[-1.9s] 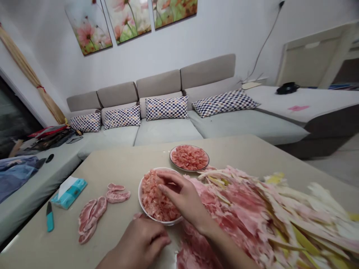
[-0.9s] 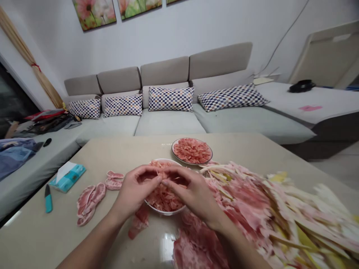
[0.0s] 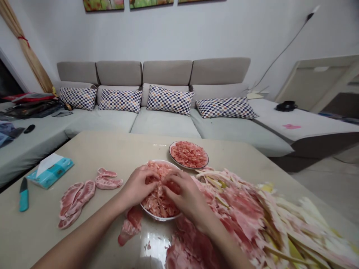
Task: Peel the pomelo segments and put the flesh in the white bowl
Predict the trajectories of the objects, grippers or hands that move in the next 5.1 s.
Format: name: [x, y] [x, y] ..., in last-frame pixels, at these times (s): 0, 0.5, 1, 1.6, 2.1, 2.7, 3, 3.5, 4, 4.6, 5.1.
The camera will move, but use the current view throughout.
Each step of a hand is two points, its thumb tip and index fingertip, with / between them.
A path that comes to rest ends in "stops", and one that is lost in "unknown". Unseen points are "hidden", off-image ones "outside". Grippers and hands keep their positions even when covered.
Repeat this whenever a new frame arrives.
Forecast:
left hand: [156, 181]/[163, 181] [158, 188]/[161, 182] [156, 187]/[160, 180] [154, 185]/[158, 180] [157, 185]/[163, 177] [160, 184]/[162, 179] [162, 185]/[164, 173] [161, 187]/[162, 185] [154, 174]/[160, 171] [158, 181]/[165, 180] [161, 179]/[165, 179]
right hand: [166, 184]/[162, 184] [167, 186]/[163, 187] [170, 185]/[162, 184] [166, 185]/[159, 183] [170, 184]/[164, 184] [171, 183]/[166, 185] [169, 183]/[165, 184] [167, 188]/[166, 192] [182, 179]/[178, 183] [191, 184]/[189, 190] [255, 250]/outside

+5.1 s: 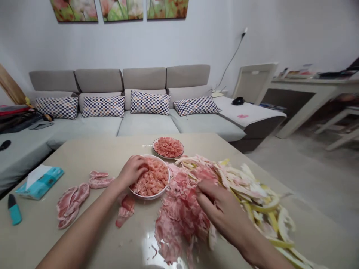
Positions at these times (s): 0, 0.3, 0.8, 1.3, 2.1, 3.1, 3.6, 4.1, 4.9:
partly peeled pink pomelo segment: [125, 211] [125, 211] [125, 211] [125, 211] [124, 212] [153, 240] [153, 245] [151, 242] [141, 236]
chunk of pink pomelo flesh: hidden hidden hidden hidden hidden hidden hidden [168, 238] [170, 230]
left hand: [147, 169]/[150, 168] [150, 161]/[150, 160] [156, 159]/[156, 154] [124, 195]/[124, 188] [130, 216]/[127, 196] [160, 257]/[152, 219] [162, 259]/[156, 231] [155, 250]/[151, 232] [142, 238]/[144, 223]
right hand: [199, 192]/[206, 204] [202, 210]/[207, 224] [196, 211]/[195, 224] [193, 212]/[196, 223] [175, 224]/[171, 228] [161, 246]/[157, 233] [163, 233]/[159, 236] [166, 225]/[162, 230] [170, 220]/[167, 222]

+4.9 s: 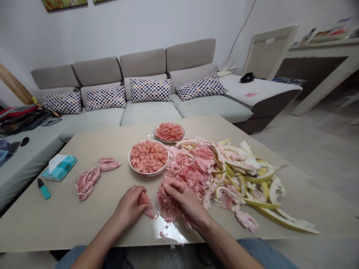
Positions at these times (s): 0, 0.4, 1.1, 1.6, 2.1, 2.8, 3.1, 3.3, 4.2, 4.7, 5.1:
partly peeled pink pomelo segment: [145, 203] hidden hidden hidden [134, 199] [134, 199] [134, 199] [134, 199] [134, 199] [144, 204] [147, 200]
chunk of pink pomelo flesh: [165, 193] [162, 195] [156, 196] [158, 201] [157, 198] [152, 149] hidden hidden hidden hidden hidden
left hand: [146, 205]/[147, 194] [154, 201]/[157, 194] [148, 197]/[152, 197] [146, 195]/[149, 198] [144, 191]/[145, 194] [155, 205]/[160, 207] [163, 199]/[172, 196] [172, 209]/[177, 210] [152, 205]/[160, 200] [143, 207]/[140, 197] [148, 204]/[144, 196]
right hand: [164, 185]/[163, 189] [159, 186]/[159, 191] [152, 190]/[154, 190] [153, 195]/[153, 195] [158, 192]/[153, 186] [152, 147]/[146, 146] [148, 144]/[144, 144] [145, 144]/[143, 144] [153, 161]/[142, 155] [159, 204]/[151, 199] [150, 209]/[150, 187]

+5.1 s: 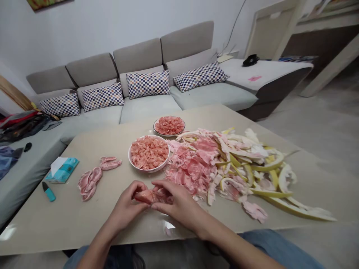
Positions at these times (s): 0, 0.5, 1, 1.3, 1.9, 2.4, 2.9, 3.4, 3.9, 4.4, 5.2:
partly peeled pink pomelo segment: [148, 197] [147, 201] [149, 200] [149, 198] [151, 202] [150, 202] [150, 201] [138, 185] [138, 185] [142, 188] [142, 193]
left hand: [149, 201]/[145, 193] [151, 204]/[150, 197] [153, 207]/[153, 196] [155, 210]/[154, 194] [159, 215]/[156, 199] [157, 215]/[156, 199] [156, 214]/[155, 197] [144, 190]/[145, 181] [135, 178]/[145, 180] [139, 181]/[147, 182] [151, 197]/[152, 196]
right hand: [152, 206]/[151, 184] [158, 198]/[153, 198] [161, 198]/[158, 201] [162, 193]/[155, 193] [161, 198]/[162, 203] [159, 197]/[159, 200] [164, 195]/[162, 198] [153, 150]/[147, 150] [154, 154]/[149, 156] [183, 180]/[172, 164] [154, 197]/[151, 191]

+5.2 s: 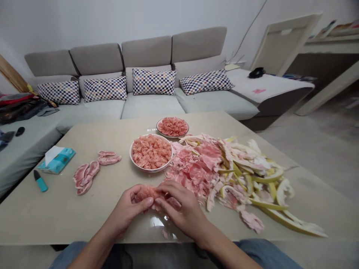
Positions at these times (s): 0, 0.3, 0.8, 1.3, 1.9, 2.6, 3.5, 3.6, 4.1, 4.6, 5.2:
partly peeled pink pomelo segment: [148, 194] [150, 199] [150, 201] [150, 200] [150, 197] [150, 195] [145, 197] [144, 198] [143, 189] stops
chunk of pink pomelo flesh: hidden hidden hidden [162, 195] [163, 194] [173, 193] [177, 192] [180, 191] [167, 193] [162, 197] [168, 195]
left hand: [155, 199]/[155, 198] [160, 205]/[158, 197] [160, 208]/[159, 201] [159, 206]/[158, 196] [158, 203]/[157, 193] [154, 201]/[153, 191] [151, 201]/[151, 194] [151, 202]/[151, 196] [163, 200]/[163, 198] [157, 201]/[152, 213] [165, 216]/[170, 220]
right hand: [159, 199]/[155, 192] [156, 204]/[157, 189] [158, 198]/[156, 197] [163, 189]/[158, 190] [163, 188]/[159, 189] [171, 182]/[169, 187] [172, 179]/[172, 186] [173, 178]/[173, 184] [164, 185]/[161, 190] [159, 191]/[156, 199] [169, 186]/[161, 186]

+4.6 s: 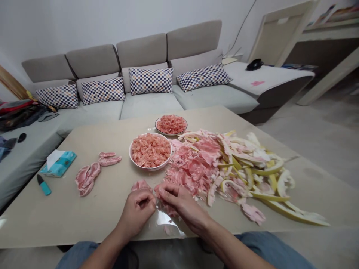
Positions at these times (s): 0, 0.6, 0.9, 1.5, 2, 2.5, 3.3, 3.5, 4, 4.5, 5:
chunk of pink pomelo flesh: [161, 194] [167, 192] [164, 194] [160, 195] [159, 194] [157, 194] [167, 184] [170, 185] [162, 189] stops
left hand: [156, 198]/[152, 210] [166, 212]/[171, 216] [156, 195]/[161, 197] [158, 195]/[157, 196] [156, 190]/[157, 194] [153, 190]/[152, 189] [151, 160]/[149, 154] [158, 160]/[157, 152] [161, 187]/[161, 185] stops
right hand: [158, 189]/[155, 196] [167, 182]/[159, 183] [162, 186]/[157, 183] [156, 199]/[156, 194] [158, 195]/[159, 193] [159, 194]/[160, 191] [166, 185]/[163, 181] [167, 182]/[166, 179] [163, 187]/[161, 186] [163, 188]/[161, 187] [166, 186]/[164, 186]

